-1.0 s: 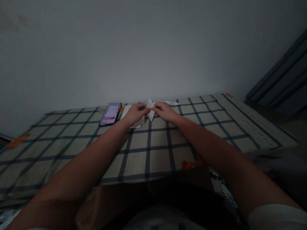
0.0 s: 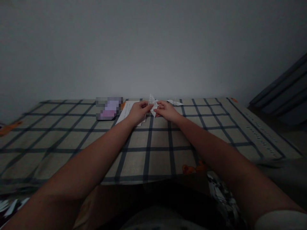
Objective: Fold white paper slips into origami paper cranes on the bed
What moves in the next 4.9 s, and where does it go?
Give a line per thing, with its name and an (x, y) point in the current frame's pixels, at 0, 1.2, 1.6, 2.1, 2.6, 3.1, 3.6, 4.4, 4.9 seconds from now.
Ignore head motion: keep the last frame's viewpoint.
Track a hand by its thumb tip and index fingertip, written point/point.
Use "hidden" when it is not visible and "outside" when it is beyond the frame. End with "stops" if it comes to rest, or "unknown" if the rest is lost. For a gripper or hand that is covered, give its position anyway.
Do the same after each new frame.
right hand: (154, 110)/(155, 104) (157, 104)/(158, 105) (156, 105)/(158, 107) (156, 107)/(157, 104) (155, 110)/(157, 108) (155, 111)/(156, 110) (155, 111)/(156, 110) (157, 109)/(155, 109) (158, 108)/(156, 108)

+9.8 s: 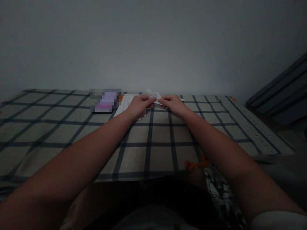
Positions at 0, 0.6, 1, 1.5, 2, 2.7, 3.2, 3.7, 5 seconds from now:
left hand: (157, 99)/(152, 104) (154, 98)/(151, 102) (156, 99)/(153, 102) (155, 97)/(151, 103) (154, 95)/(150, 101) (152, 93)/(148, 103) (154, 94)/(151, 107) (158, 98)/(153, 109) (158, 100)/(155, 107)

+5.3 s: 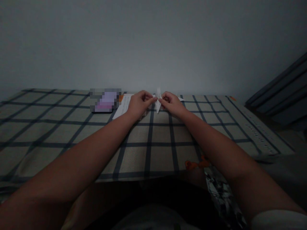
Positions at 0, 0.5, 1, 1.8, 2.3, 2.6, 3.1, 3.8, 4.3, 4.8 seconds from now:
partly folded white paper crane: (158, 101) (157, 98) (154, 97) (156, 97) stops
left hand: (157, 99)/(153, 99) (159, 98)/(158, 99) (154, 97)/(154, 98) (156, 99)/(156, 98) (157, 100)/(156, 98) (159, 101)/(157, 99) (157, 100)/(155, 98) (159, 104)/(158, 104) stops
right hand: (158, 99)/(162, 101) (159, 101)/(156, 101) (157, 103)/(156, 98) (157, 104)/(156, 102) (158, 100)/(158, 101) (158, 100)/(161, 99) (161, 95)/(165, 92) (159, 101)/(161, 104) stops

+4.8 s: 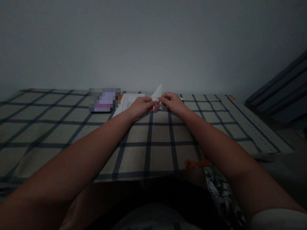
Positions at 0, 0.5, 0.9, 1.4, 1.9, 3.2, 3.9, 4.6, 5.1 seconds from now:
partly folded white paper crane: (157, 95) (156, 95) (156, 95) (157, 94) (156, 94) (157, 94) (157, 99) (157, 101) (156, 102)

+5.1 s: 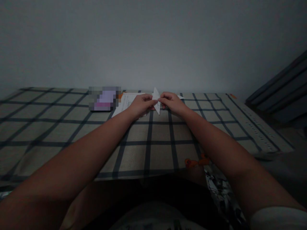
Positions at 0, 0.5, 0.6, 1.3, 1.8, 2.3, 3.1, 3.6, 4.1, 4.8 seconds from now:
left hand: (159, 102)/(157, 102) (159, 104)/(157, 105) (159, 103)/(157, 105) (157, 100)/(156, 100) (155, 100)/(153, 99) (155, 100)/(151, 98) (157, 102)/(154, 98) (157, 103)/(155, 98) (158, 100)/(157, 97) (159, 102)/(156, 103)
right hand: (158, 100)/(162, 103) (158, 98)/(162, 102) (157, 97)/(161, 102) (157, 100)/(158, 101) (153, 107)/(156, 103) (156, 103)/(156, 103) (158, 100)/(158, 99) (158, 100)/(158, 98) (158, 99)/(159, 100) (158, 99)/(160, 101)

